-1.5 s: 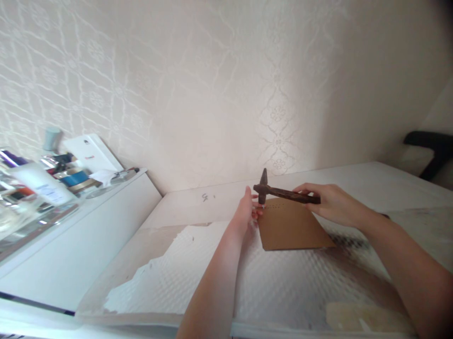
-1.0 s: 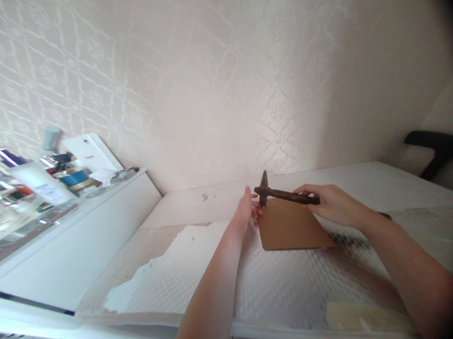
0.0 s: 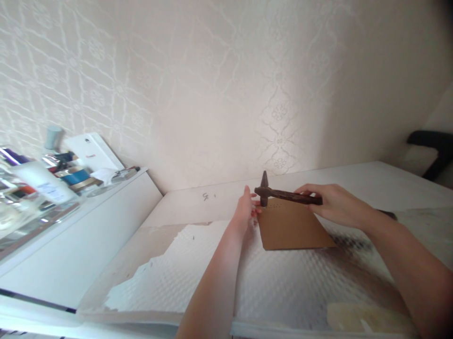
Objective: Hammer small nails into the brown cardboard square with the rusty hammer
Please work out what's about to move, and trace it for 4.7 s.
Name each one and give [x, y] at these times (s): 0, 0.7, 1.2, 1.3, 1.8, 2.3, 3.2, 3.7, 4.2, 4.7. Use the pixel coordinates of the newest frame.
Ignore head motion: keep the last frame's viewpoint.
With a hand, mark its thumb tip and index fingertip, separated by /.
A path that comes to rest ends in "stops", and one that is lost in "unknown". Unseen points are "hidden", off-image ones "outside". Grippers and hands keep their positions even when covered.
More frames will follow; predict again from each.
rusty hammer with dark wooden handle: [302, 198] [301, 198] [303, 197] [302, 196] [302, 198] [302, 197] [324, 188] [316, 186] [321, 188] [321, 190]
right hand: [307, 205]/[293, 197] [307, 205]/[293, 199] [307, 205]/[293, 198] [308, 203]/[294, 196] [308, 205]/[293, 199] [309, 203]/[294, 198] [329, 191]/[318, 182] [317, 189]/[316, 182] [322, 193]/[323, 188] [321, 192]/[324, 189]

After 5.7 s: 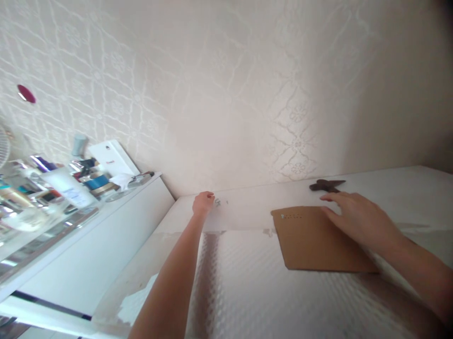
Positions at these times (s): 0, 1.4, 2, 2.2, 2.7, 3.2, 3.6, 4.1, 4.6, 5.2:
rusty hammer with dark wooden handle: [336, 191] [336, 191] [336, 191] [336, 191] [343, 199] [350, 201] [352, 188] [344, 192] [339, 201] [340, 200]
small metal nail: hidden [286, 205] [286, 209] [287, 211] [287, 212] stops
left hand: [212, 198]/[212, 196] [283, 207]/[286, 205] [284, 213]/[287, 211] [285, 214]/[287, 212] [285, 214]/[287, 213] [281, 201]/[286, 213] [278, 196]/[286, 212] [274, 192]/[283, 208] stops
right hand: [326, 207]/[322, 200] [327, 206]/[323, 202] [329, 206]/[325, 202] [330, 206]/[325, 202] [337, 204]/[336, 197] [359, 205]/[357, 201] [352, 194]/[354, 182] [344, 198]/[340, 188] [340, 205]/[331, 199] [339, 205]/[330, 198]

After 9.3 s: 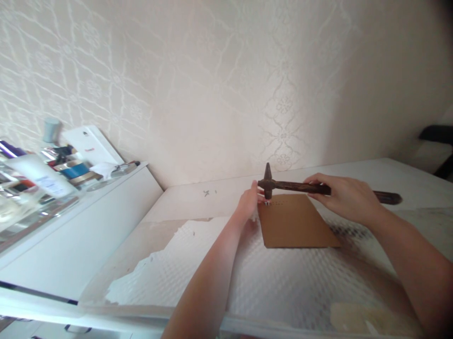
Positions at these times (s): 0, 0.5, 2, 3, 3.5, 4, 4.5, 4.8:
rusty hammer with dark wooden handle: [315, 188] [316, 189] [317, 187] [330, 187] [330, 188] [338, 194] stops
small metal nail: hidden hidden hidden hidden hidden hidden [207, 193] [211, 185]
left hand: [255, 180]/[267, 196] [255, 180]/[267, 197] [255, 181]/[268, 197] [254, 182]/[263, 194] [251, 186]/[256, 191] [202, 188]/[202, 189] [205, 195]/[206, 195] [210, 187]/[211, 186]
right hand: [315, 192]/[307, 186] [314, 192]/[307, 187] [313, 190]/[309, 185] [331, 189]/[335, 188] [331, 189]/[337, 187] [289, 201]/[285, 200] [291, 202]/[288, 200] [295, 198]/[291, 197]

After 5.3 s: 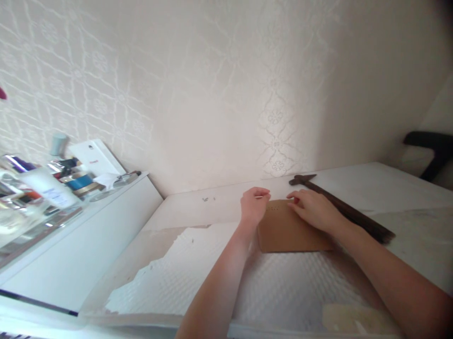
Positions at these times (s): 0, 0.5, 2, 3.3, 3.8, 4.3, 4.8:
rusty hammer with dark wooden handle: [330, 199] [330, 199] [323, 194] [309, 189] [310, 193] stops
small metal nail: [268, 196] [268, 203] [268, 207] stops
left hand: [269, 197]/[269, 194] [267, 205]/[268, 202] [265, 208]/[267, 205] [256, 192]/[264, 201] [256, 194]/[266, 202] [257, 198]/[265, 202] [257, 199]/[265, 203]
right hand: [291, 202]/[288, 200] [292, 202]/[289, 199] [319, 195]/[326, 188] [311, 193]/[299, 185] stops

